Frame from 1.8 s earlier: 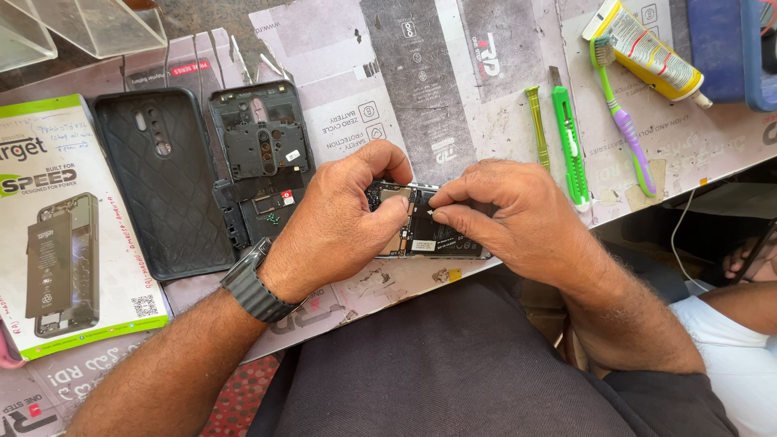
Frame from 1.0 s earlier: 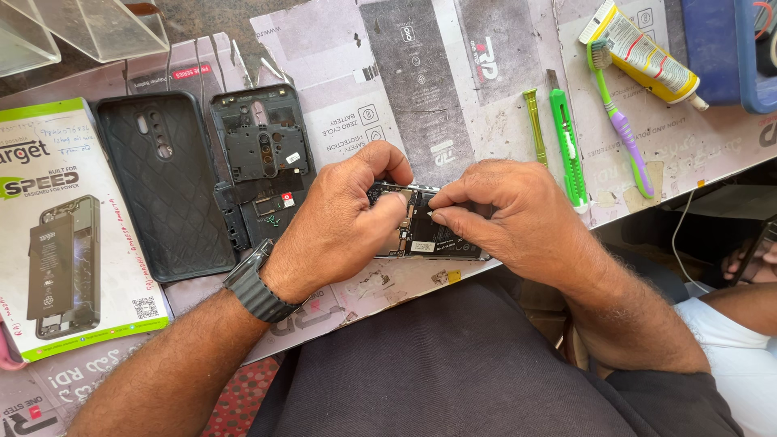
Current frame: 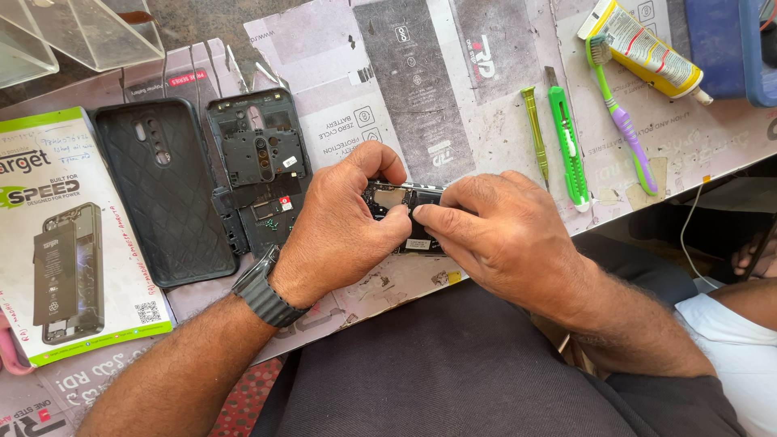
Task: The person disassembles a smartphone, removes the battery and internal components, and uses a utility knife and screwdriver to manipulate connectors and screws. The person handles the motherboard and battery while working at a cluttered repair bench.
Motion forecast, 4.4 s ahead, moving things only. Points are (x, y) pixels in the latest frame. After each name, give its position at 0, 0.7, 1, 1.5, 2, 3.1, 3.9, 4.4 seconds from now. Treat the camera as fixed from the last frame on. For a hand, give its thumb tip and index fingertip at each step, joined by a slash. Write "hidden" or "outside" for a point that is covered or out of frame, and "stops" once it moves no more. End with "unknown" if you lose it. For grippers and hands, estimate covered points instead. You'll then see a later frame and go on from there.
left hand: (402, 208)/(397, 182) (386, 205)/(397, 181) (386, 206)/(397, 184) (387, 204)/(396, 184) (391, 208)/(397, 184) (399, 211)/(396, 187) (400, 205)/(400, 157) (401, 203)/(393, 146)
right hand: (434, 233)/(421, 213) (439, 235)/(421, 213) (439, 235)/(424, 216) (435, 237)/(421, 214) (436, 235)/(421, 212) (435, 246)/(433, 205) (428, 222)/(416, 186) (444, 232)/(431, 172)

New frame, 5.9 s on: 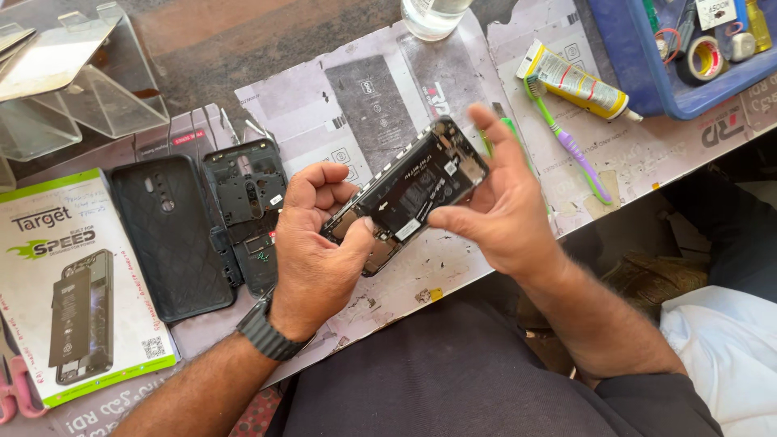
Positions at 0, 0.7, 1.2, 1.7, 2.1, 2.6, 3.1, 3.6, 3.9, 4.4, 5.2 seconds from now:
opened smartphone with exposed battery: (407, 197) (399, 191) (403, 171) (400, 178) (398, 182) (392, 208) (403, 239) (403, 244) stops
left hand: (370, 221)/(345, 168) (362, 219)/(344, 170) (372, 222)/(369, 179) (368, 225)/(371, 185) (368, 226)/(368, 189) (377, 225)/(373, 182) (390, 233)/(381, 187) (391, 237)/(391, 200) (390, 237)/(391, 201) (385, 228)/(390, 203) (380, 223)/(381, 205)
right hand: (435, 213)/(470, 109) (409, 220)/(484, 114) (404, 222)/(425, 148) (407, 227)/(411, 153) (410, 228)/(416, 151) (411, 247)/(411, 164) (418, 215)/(416, 163) (411, 212)/(406, 183) (406, 207)/(402, 186) (408, 215)/(402, 188) (403, 210)/(403, 193)

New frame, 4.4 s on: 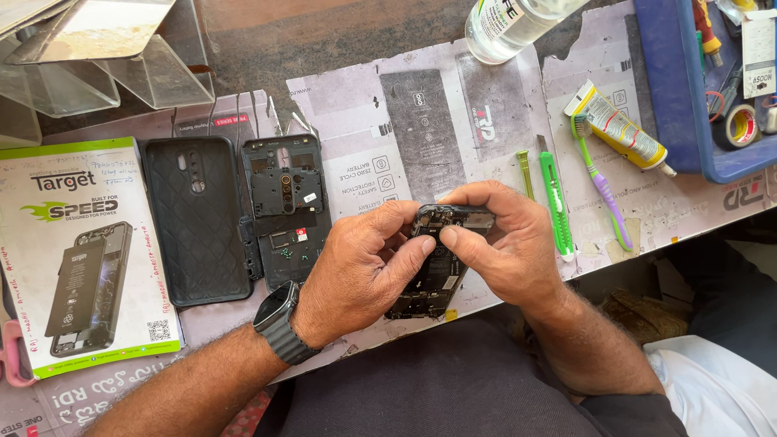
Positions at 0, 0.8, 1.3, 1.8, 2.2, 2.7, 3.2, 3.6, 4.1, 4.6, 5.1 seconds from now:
left hand: (427, 244)/(432, 218) (424, 238)/(424, 219) (414, 238)/(416, 229) (414, 236)/(416, 225) (418, 242)/(415, 226) (417, 240)/(416, 225) (413, 234)/(409, 222) (416, 240)/(420, 210) (414, 240)/(420, 216) (420, 245)/(423, 213) (414, 238)/(417, 210)
right hand: (447, 233)/(445, 204) (442, 226)/(444, 209) (441, 232)/(438, 215) (441, 233)/(438, 215) (438, 234)/(437, 219) (431, 234)/(433, 219) (430, 231)/(433, 218) (434, 224)/(430, 206) (427, 226)/(435, 205) (427, 227)/(436, 206) (429, 226)/(429, 204)

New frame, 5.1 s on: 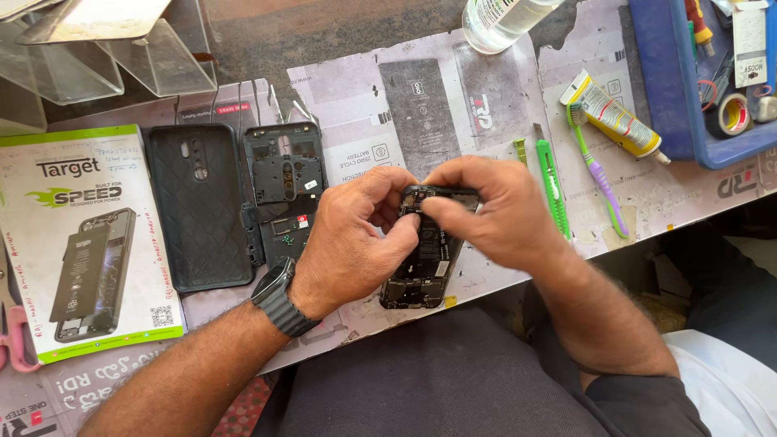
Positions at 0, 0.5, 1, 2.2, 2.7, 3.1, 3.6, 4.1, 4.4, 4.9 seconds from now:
opened smartphone with exposed battery: (427, 248) (420, 251) (414, 253) (442, 193) (447, 183) (445, 176) (452, 219) (454, 226) (445, 236) (438, 222)
left hand: (414, 217)/(417, 189) (401, 206)/(403, 200) (398, 210)/(402, 203) (408, 206)/(427, 178) (416, 216)/(427, 175) (414, 218)/(426, 167) (415, 244)/(443, 195) (396, 203)/(411, 157) (397, 209)/(411, 172) (372, 192)/(376, 134)
right hand: (428, 206)/(428, 185) (437, 209)/(420, 182) (433, 210)/(421, 186) (455, 222)/(465, 145) (451, 233)/(468, 138) (452, 230)/(459, 144) (515, 178)/(494, 141) (491, 268)/(496, 202) (440, 290)/(483, 217) (441, 266)/(484, 202)

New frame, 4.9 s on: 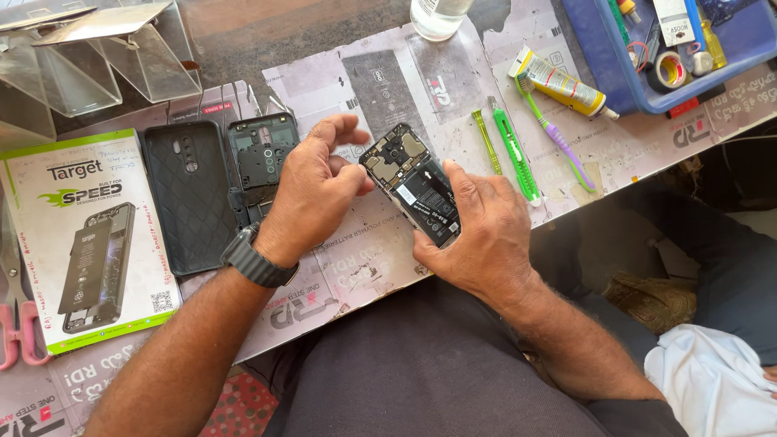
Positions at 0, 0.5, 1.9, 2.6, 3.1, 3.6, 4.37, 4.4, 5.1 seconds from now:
opened smartphone with exposed battery: (415, 188) (414, 194) (401, 210) stops
left hand: (355, 166)/(355, 119) (334, 152)/(338, 117) (258, 186)/(255, 151) (244, 147)/(254, 140) (216, 160)/(218, 145) (216, 157)/(218, 145) (199, 151)/(198, 142) (199, 151)/(198, 142) (194, 149)/(190, 145)
right hand: (424, 232)/(451, 163) (410, 239)/(438, 173) (531, 156)/(542, 138) (414, 174)/(425, 168) (361, 191)/(357, 177) (328, 206)/(323, 195) (253, 213)/(221, 216) (254, 212)/(222, 216) (248, 203)/(237, 206)

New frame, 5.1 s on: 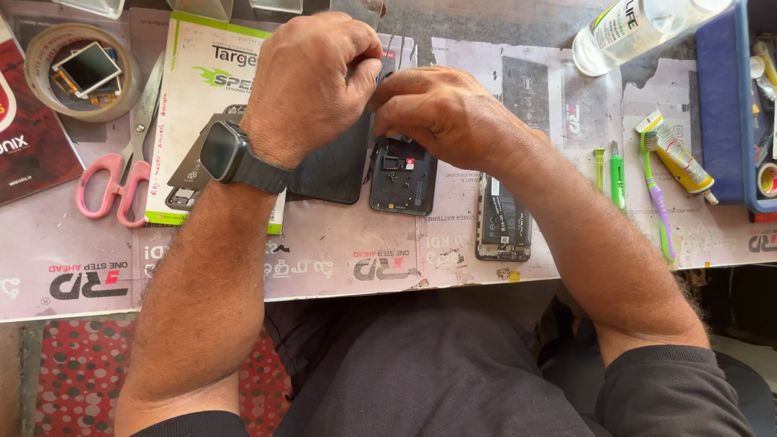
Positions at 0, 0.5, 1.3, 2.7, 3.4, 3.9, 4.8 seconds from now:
small black phone speaker cover with flap: (369, 153) (434, 130) (525, 178) (511, 235) (509, 232) (510, 231) (479, 226)
left hand: (377, 59)/(374, 54) (421, 105)/(426, 98) (504, 188)/(514, 164) (498, 245)/(509, 221) (490, 230)/(507, 213) (490, 228)/(509, 214) (488, 238)/(494, 215)
right hand: (391, 131)/(383, 130) (463, 127)/(454, 115) (534, 203)/(536, 168) (525, 227)/(536, 222) (527, 221)/(546, 224) (525, 221)/(545, 221) (636, 203)/(652, 183)

